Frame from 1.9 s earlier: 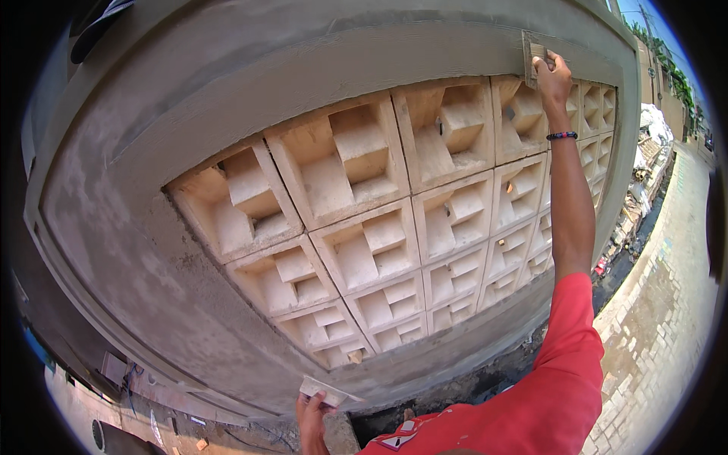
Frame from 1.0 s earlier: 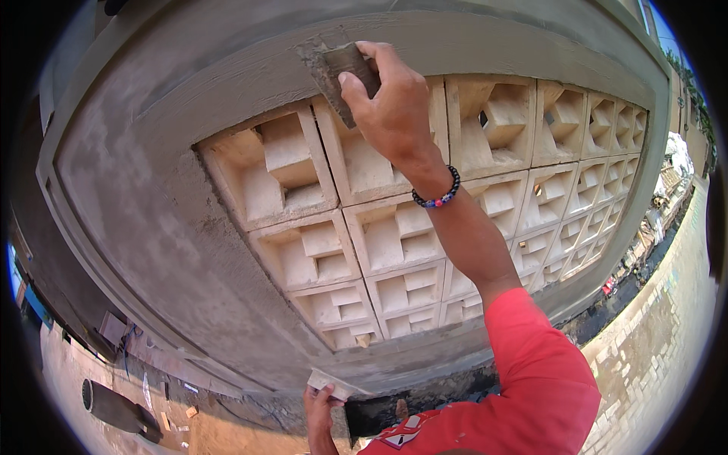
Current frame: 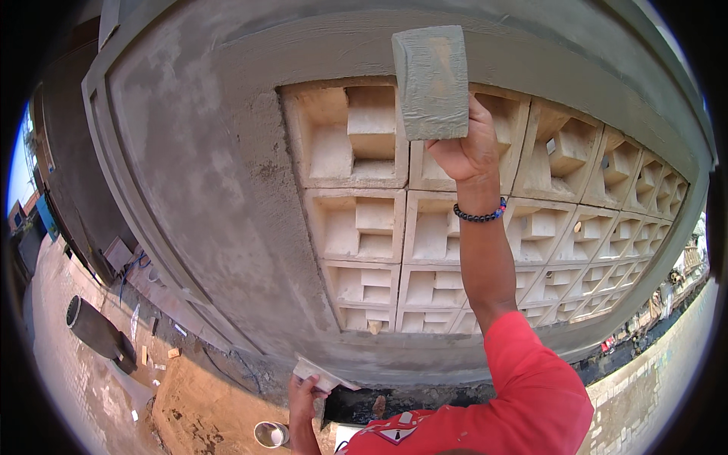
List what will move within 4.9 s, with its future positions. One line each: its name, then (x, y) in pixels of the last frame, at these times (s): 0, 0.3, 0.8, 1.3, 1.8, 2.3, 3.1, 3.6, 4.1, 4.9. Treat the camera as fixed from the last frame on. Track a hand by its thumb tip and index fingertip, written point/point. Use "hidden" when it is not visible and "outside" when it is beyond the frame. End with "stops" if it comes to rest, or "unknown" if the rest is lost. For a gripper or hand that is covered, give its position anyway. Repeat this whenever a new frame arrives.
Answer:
small rectangular plastering float: (431, 83) (336, 57) (248, 133) (242, 122) (373, 283) (473, 326) (652, 186) (637, 126) (493, 168) (470, 362)
large rectangular plastering float: (324, 375) (323, 374) (312, 380) (295, 376) (313, 353) (388, 345) (432, 342) (415, 344) (414, 343) (389, 390)
left hand: (316, 376)/(312, 366) (314, 374)/(311, 364) (306, 384)/(303, 376) (296, 373)/(295, 363) (303, 367)/(296, 352) (373, 358)/(369, 336) (423, 353)/(423, 337) (412, 357)/(408, 340) (403, 356)/(401, 346) (391, 412)/(373, 393)
right hand: (458, 84)/(437, 73) (352, 48)/(339, 37) (255, 140)/(248, 137) (258, 118)/(245, 105) (386, 277)/(371, 266) (482, 334)/(475, 319) (652, 193)/(658, 183) (645, 125)/(650, 117) (504, 190)/(509, 154) (484, 361)/(474, 355)

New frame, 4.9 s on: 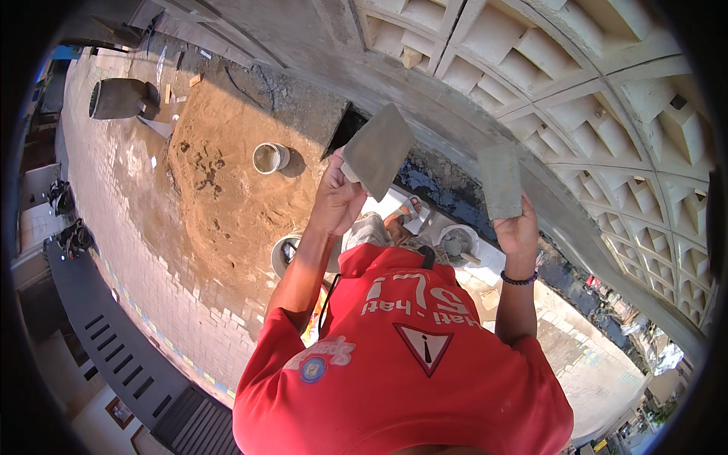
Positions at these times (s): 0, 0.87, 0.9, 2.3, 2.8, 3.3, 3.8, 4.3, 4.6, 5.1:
small rectangular plastering float: (500, 181) (404, 282) (401, 285) (414, 285) (403, 296) (405, 281) hidden hidden hidden hidden
large rectangular plastering float: (378, 151) (320, 261) (320, 265) (369, 284) (370, 279) (373, 266) hidden hidden hidden hidden
left hand: (364, 185)/(356, 145) (317, 278)/(324, 259) (316, 283)/(324, 265) (364, 294)/(379, 281) (359, 273)/(381, 273) (362, 268)/(378, 262) unknown
right hand: (515, 195)/(510, 177) (411, 295)/(407, 285) (407, 298)/(404, 288) (416, 299)/(413, 289) (406, 312)/(397, 309) (404, 304)/(397, 296) (464, 268)/(475, 263) (459, 262)/(461, 258) (466, 260)/(468, 260) (460, 255)/(463, 257)

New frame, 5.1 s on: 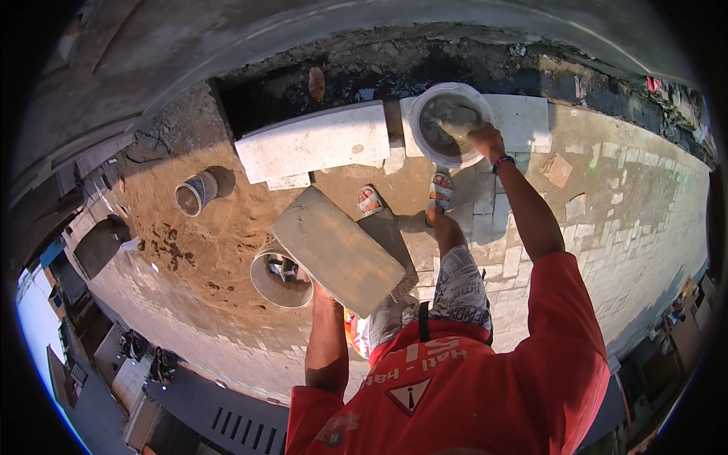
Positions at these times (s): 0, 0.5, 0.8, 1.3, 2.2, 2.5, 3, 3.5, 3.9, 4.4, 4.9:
pointed trowel with wooden handle: (461, 124) (458, 124) (457, 123) (453, 121) (595, 218) (633, 336) (618, 408) (498, 415) (473, 414) (486, 368) (528, 359)
right hand: (472, 132)/(478, 132) (466, 139)/(474, 137) (464, 135)/(469, 133) (456, 138)/(462, 138) (546, 321)/(548, 286) (531, 385)/(555, 337) (526, 405)/(571, 372) (510, 373)/(555, 377) (539, 345)/(573, 384) (540, 294)/(559, 326) (565, 288)/(595, 303)

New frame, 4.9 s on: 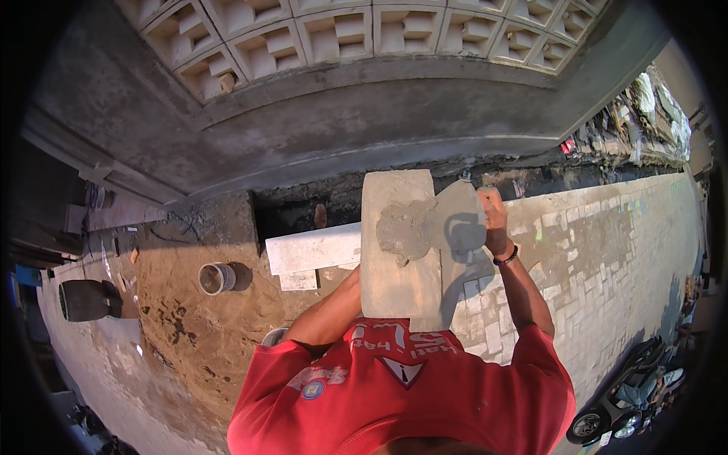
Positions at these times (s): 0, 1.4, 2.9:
pointed trowel with wooden handle: (456, 218) (463, 190) hidden
right hand: (469, 212)/(471, 195) (527, 205)/(525, 200) (418, 234)/(397, 235)

